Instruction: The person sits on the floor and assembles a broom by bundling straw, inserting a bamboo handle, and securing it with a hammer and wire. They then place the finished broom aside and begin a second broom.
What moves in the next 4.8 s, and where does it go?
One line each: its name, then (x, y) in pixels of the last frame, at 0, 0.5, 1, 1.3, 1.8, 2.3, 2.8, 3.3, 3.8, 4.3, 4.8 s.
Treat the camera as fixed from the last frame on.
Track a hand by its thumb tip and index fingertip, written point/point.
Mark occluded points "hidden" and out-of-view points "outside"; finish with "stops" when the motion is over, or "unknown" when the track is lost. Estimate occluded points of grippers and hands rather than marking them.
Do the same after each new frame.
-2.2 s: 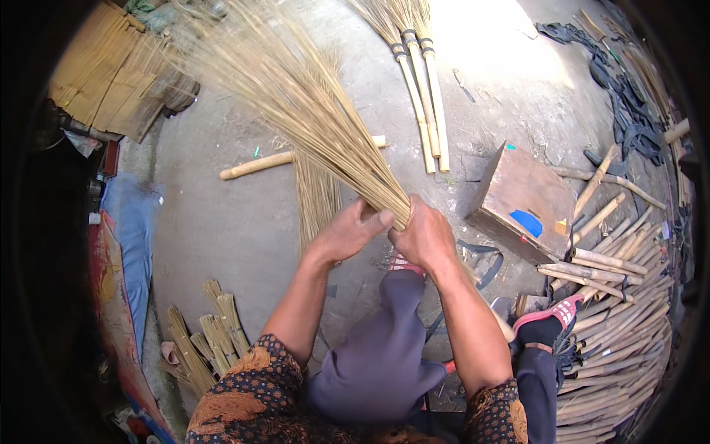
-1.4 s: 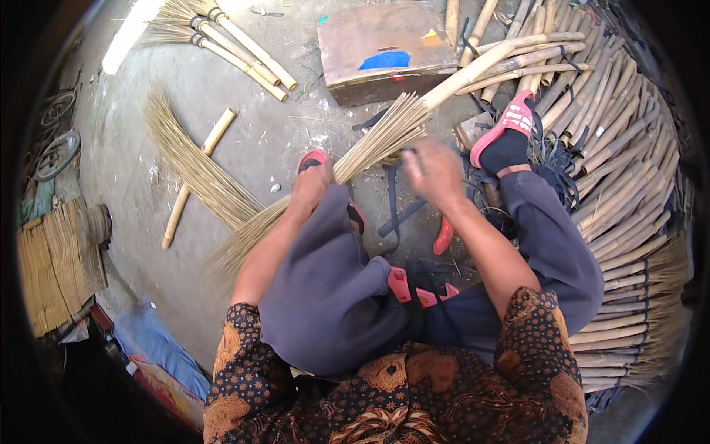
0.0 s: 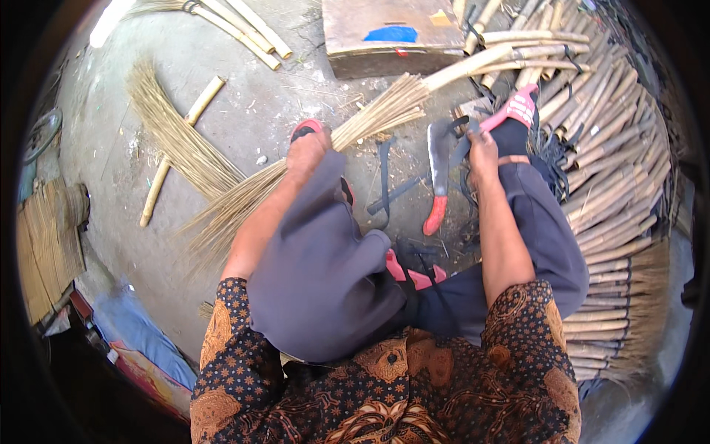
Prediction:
straw broom with bamboo handle: (333, 140) (333, 141) (333, 145) (331, 147) (328, 148) (351, 158) (348, 152) (347, 160) (344, 167) (344, 156) (351, 158)
black rubber strip: (384, 175) (385, 175) (360, 125) (337, 136) (345, 158) (358, 154) (358, 146) (358, 159) (353, 164) (351, 146) (358, 152)
curved black rubber strip: (459, 131) (425, 156) stops
left hand: (329, 147)/(324, 147) (326, 157)/(320, 156) (328, 144)/(328, 146) (329, 144)/(322, 123) (334, 151)/(333, 142) (355, 179)/(357, 162) (351, 157)/(348, 144) (370, 161)/(347, 155) (366, 162)/(356, 178) (357, 166)/(346, 153) (361, 162)/(350, 147)
right hand: (466, 133)/(460, 134) (386, 198)/(395, 192) (374, 145)/(362, 151) (354, 142)/(351, 158) (368, 180)/(364, 196) (378, 151)/(381, 146) (364, 130)/(359, 145) (383, 184)/(377, 202) (368, 165)/(364, 156) (369, 141)/(363, 126) (375, 151)/(381, 158)

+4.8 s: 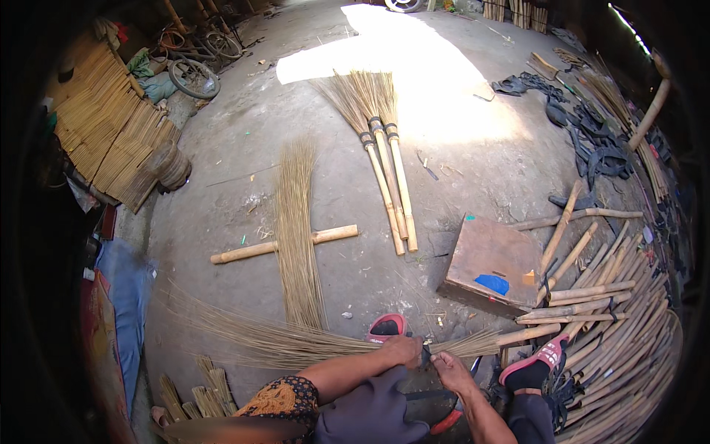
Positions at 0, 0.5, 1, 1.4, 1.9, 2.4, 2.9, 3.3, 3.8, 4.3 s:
machete with red handle: (455, 411) (455, 411) (455, 411) (455, 411) (465, 392) (495, 386) (488, 380) (471, 379) (474, 371) (482, 371)
curved black rubber strip: (468, 378) (468, 378) (468, 378) (468, 378) (468, 378) (504, 362) (522, 343) stops
left hand: (417, 359)/(415, 344) (427, 361)/(419, 347) (430, 360)/(420, 343) (434, 357)/(420, 345) (431, 366)/(426, 344) (413, 363)/(413, 343) (413, 363)/(410, 345) (413, 363)/(411, 345) (414, 360)/(414, 345) (413, 354)/(413, 344)
right hand: (433, 358)/(433, 364) (421, 370)/(429, 372) (429, 367)/(435, 368) (414, 364)/(416, 362) (447, 405)/(463, 405) (480, 392)/(477, 396) (477, 388)/(474, 394) (458, 385)/(458, 388) (479, 380)/(479, 383) (465, 385)/(465, 385)

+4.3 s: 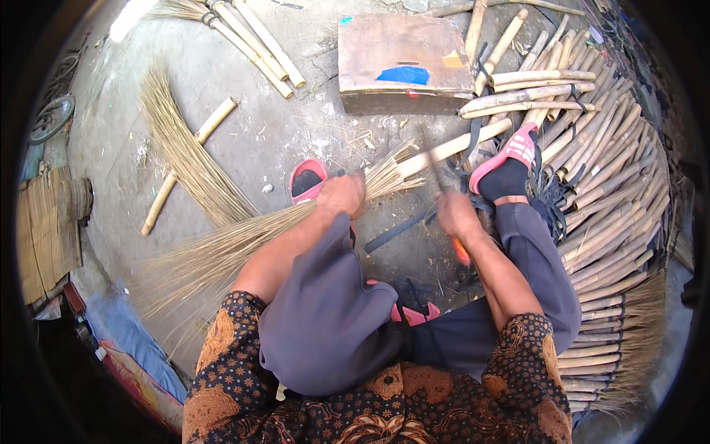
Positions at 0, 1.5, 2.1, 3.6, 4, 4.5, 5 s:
machete with red handle: (440, 186) (431, 214) (440, 205) (419, 214) (441, 207) (430, 214) (404, 215)
left hand: (355, 195)/(351, 183) (377, 214)/(374, 202) (375, 212)/(372, 203) (371, 209)/(356, 184) (376, 209)/(366, 195) (372, 205)/(353, 182) (373, 202)/(356, 186)
right hand: (431, 208)/(432, 208) (425, 224)/(430, 225) (435, 220)/(438, 220) (423, 219)/(427, 223) (436, 221)/(439, 223) (431, 215)/(435, 220) (414, 226)/(419, 227)

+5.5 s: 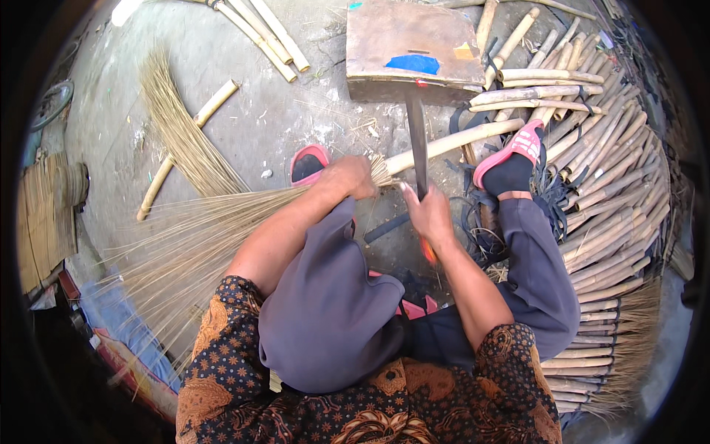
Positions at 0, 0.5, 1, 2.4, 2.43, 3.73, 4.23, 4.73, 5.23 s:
machete with red handle: (420, 172) (422, 149) (413, 178) (404, 197) (407, 194) (404, 204) (414, 203) (413, 183) (416, 158)
left hand: (368, 189)/(355, 179) (367, 187)/(362, 168) (363, 187)/(360, 179) (362, 183)/(356, 171) (363, 184)/(355, 172) (380, 197)/(364, 185) (381, 193)/(362, 177) (375, 193)/(365, 172) (378, 200)/(363, 175)
right hand: (402, 188)/(409, 185) (407, 159)/(410, 161) (417, 196)/(417, 195) (409, 210)/(413, 209) (409, 210)/(412, 209) (410, 219)/(413, 222) (413, 219)/(416, 222) (399, 194)/(409, 195) (402, 167)/(408, 168)

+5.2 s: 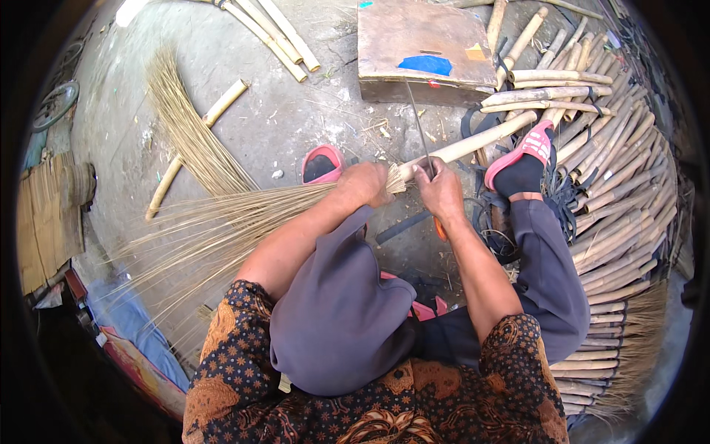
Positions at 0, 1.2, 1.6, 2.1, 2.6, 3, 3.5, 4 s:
machete with red handle: (428, 159) (433, 177) (425, 188) (415, 206) (414, 207) (417, 202) stops
left hand: (390, 201)/(375, 176) (382, 189)/(375, 177) (383, 190)/(374, 174) (377, 187)/(369, 177) (394, 201)/(380, 195) (393, 192)/(373, 177) (389, 190)/(371, 173) (384, 185)/(370, 168)
right hand: (414, 169)/(420, 169) (426, 199)/(428, 199) (424, 203)/(429, 207) (418, 216)/(423, 214) (418, 219)/(421, 223) (421, 218)/(424, 220) (420, 215)/(425, 217) (413, 208)/(418, 212)

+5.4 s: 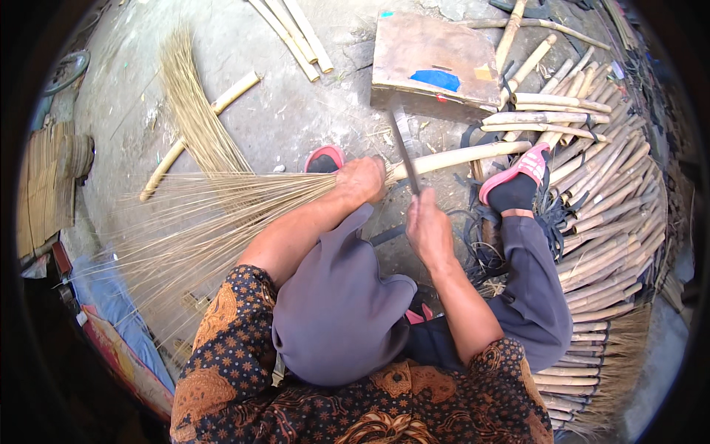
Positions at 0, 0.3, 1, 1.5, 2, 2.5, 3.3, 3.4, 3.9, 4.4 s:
machete with red handle: (413, 183) (425, 190) (422, 194) (417, 173) (406, 186) (411, 186) (421, 180) (405, 191) (439, 195) (411, 206)
left hand: (374, 185)/(372, 177) (375, 185)/(369, 167) (370, 178)/(366, 167) (372, 175)/(368, 168) (371, 176)/(369, 169) (372, 175)/(368, 168) (370, 176)/(368, 170) (370, 176)/(369, 170) (381, 187)/(370, 166) (382, 198)/(371, 177)
right hand: (410, 205)/(417, 194) (422, 202)/(428, 201) (418, 194)/(421, 205) (416, 194)/(419, 191) (412, 198)/(418, 197) (413, 205)/(419, 209) (420, 201)/(424, 206) (412, 205)/(417, 209) (435, 200)/(442, 205) (408, 217)/(411, 222)

